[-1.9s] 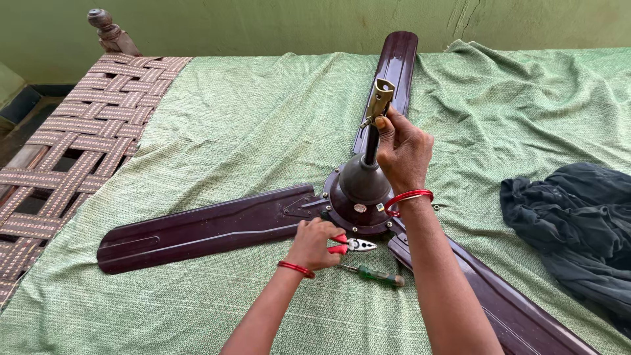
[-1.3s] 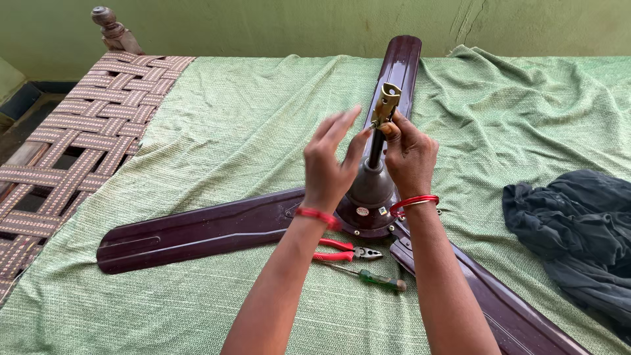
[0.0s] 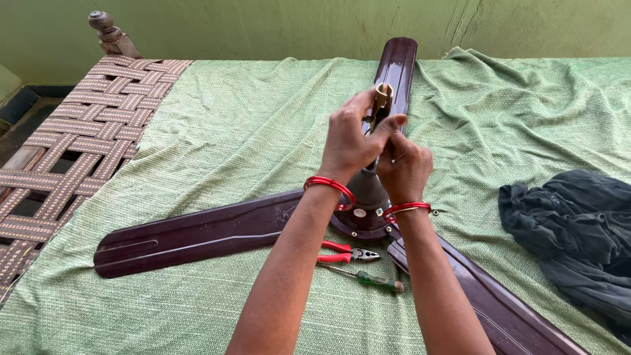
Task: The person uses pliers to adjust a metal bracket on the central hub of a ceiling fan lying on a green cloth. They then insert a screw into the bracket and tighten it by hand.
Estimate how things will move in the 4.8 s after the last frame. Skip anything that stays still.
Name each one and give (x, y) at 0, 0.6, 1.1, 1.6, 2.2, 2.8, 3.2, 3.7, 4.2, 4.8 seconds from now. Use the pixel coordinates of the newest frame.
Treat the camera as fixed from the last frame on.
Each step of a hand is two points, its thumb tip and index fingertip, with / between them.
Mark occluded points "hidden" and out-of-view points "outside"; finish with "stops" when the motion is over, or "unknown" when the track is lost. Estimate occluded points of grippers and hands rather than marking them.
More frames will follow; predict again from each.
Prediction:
dark maroon ceiling fan: (365, 201) (373, 205) (376, 205) (372, 198) (373, 185) (378, 180) (379, 184) (380, 182) (382, 184) (383, 187)
left hand: (400, 111)/(382, 86) (411, 104)/(390, 91) (412, 101)/(393, 93) (392, 84)/(379, 79) (375, 57)/(363, 56) (392, 58)/(373, 51) (394, 60)/(374, 51) (397, 62)/(379, 54) (402, 66)/(384, 57) (410, 74)/(393, 67)
right hand: (388, 136)/(385, 141) (406, 167)/(402, 164) (414, 290)/(423, 217) (427, 278)/(416, 217) (445, 258)/(424, 201) (441, 247)/(423, 194) (414, 259)/(433, 242) (417, 232)/(423, 217) (432, 260)/(419, 251) (432, 255)/(423, 250)

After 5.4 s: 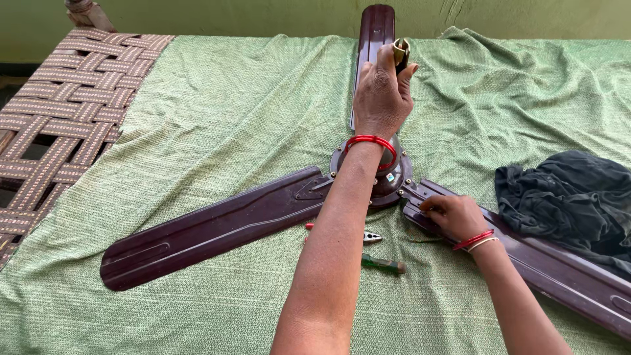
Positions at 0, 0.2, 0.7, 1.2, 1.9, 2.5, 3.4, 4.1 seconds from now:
dark maroon ceiling fan: (383, 173) (384, 171) (384, 171) (378, 174) (377, 172) (374, 171) (368, 171) (369, 171)
long metal bolt: hidden hidden (438, 216) (437, 173) (435, 76) (413, 25) (405, 30) (364, 6)
left hand: (415, 64)/(399, 55) (417, 65)/(400, 56) (416, 65)/(402, 54) (419, 70)/(400, 57) (404, 94)/(390, 63) (402, 90)/(393, 66) (403, 81)/(382, 47) (369, 17)/outside
right hand: (429, 214)/(423, 206) (425, 214)/(421, 207) (436, 206)/(428, 197) (434, 172)/(431, 163) (457, 70)/(464, 62) outside (407, 14)/outside (404, 15)/outside

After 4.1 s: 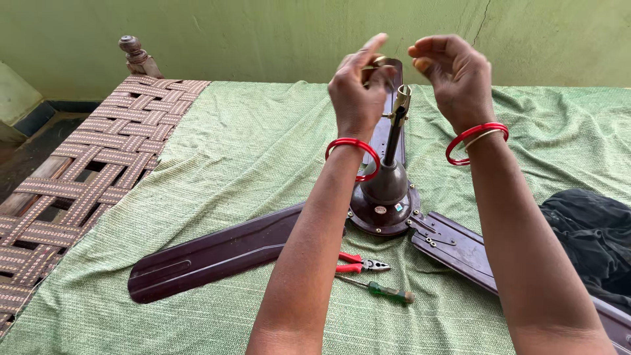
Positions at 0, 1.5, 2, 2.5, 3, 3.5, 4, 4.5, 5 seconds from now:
dark maroon ceiling fan: (383, 199) (395, 203) (392, 203) (392, 202) (393, 202) (395, 201) (394, 199) (393, 192) (397, 176)
long metal bolt: (380, 60) (395, 100) (416, 98) (416, 99) (420, 96) (421, 85) (419, 79) (415, 68) (416, 68)
left hand: (384, 68)/(384, 44) (390, 94)/(382, 96) (395, 94)/(398, 101) (409, 98)/(397, 98) (423, 96)/(401, 97) (420, 88)/(400, 84) (419, 82)/(399, 77) (411, 69)/(395, 71) (397, 59)/(390, 63)
right hand: (414, 67)/(416, 49) (396, 121)/(396, 108) (399, 119)/(400, 104) (402, 118)/(401, 105) (401, 118)/(402, 109) (437, 203)/(433, 199) (434, 255)/(424, 231) (448, 257)/(429, 232) (459, 235)/(434, 214)

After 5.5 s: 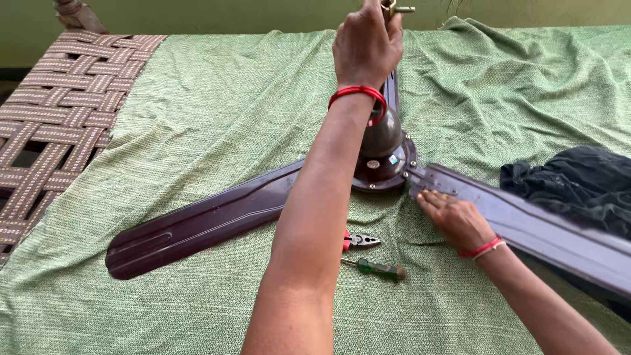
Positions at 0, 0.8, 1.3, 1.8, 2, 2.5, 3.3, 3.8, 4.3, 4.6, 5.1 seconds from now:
dark maroon ceiling fan: (381, 155) (385, 206) (384, 207) (384, 209) (385, 210) (386, 212) (387, 211) (383, 209) stops
long metal bolt: (401, 10) (422, 90) (416, 82) (420, 88) (419, 89) (423, 91) (424, 93) stops
small metal nut: hidden hidden hidden hidden hidden hidden (461, 113) (438, 98) (438, 96) stops
left hand: (397, 12)/(383, 4) (421, 94)/(403, 78) (416, 87)/(393, 78) (423, 97)/(397, 86) stops
right hand: (440, 213)/(421, 193) (435, 278)/(413, 256) (439, 285)/(424, 266) (451, 269)/(440, 258) (449, 251)/(441, 239) (440, 240)/(431, 233) (461, 115)/(507, 60) (437, 96)/(501, 39) (443, 90)/(476, 37) (438, 96)/(448, 90) (439, 98)/(446, 91)

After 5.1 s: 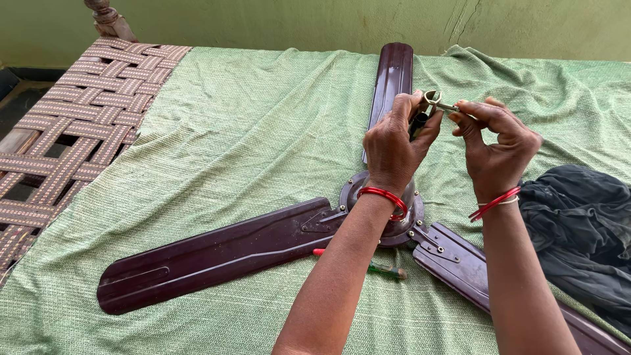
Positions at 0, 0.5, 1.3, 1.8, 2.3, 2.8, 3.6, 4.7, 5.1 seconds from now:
right hand: (455, 114)/(461, 108) (461, 111)/(458, 101) (457, 110)/(458, 103) (457, 100)/(453, 106) (454, 111)/(458, 108) (453, 105)/(458, 105) (450, 106)/(454, 103) (449, 112)/(454, 107) (446, 114)/(456, 102)

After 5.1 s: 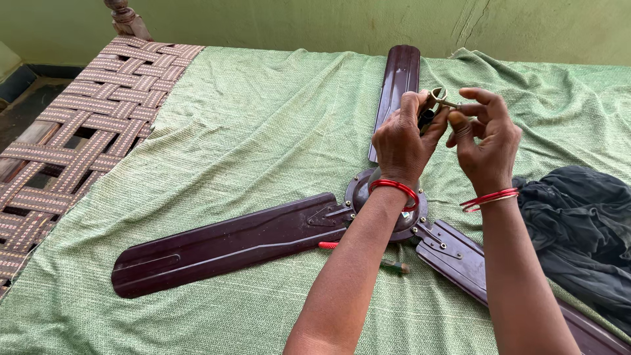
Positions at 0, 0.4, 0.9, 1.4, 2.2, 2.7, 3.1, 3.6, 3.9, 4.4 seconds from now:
right hand: (452, 111)/(462, 99) (470, 103)/(460, 110) (374, 247)/(379, 243) (464, 143)/(469, 137) (454, 110)/(462, 104) (454, 109)/(460, 102) (456, 111)/(459, 100) (463, 109)/(460, 98) (455, 109)/(463, 102) (455, 109)/(464, 102)

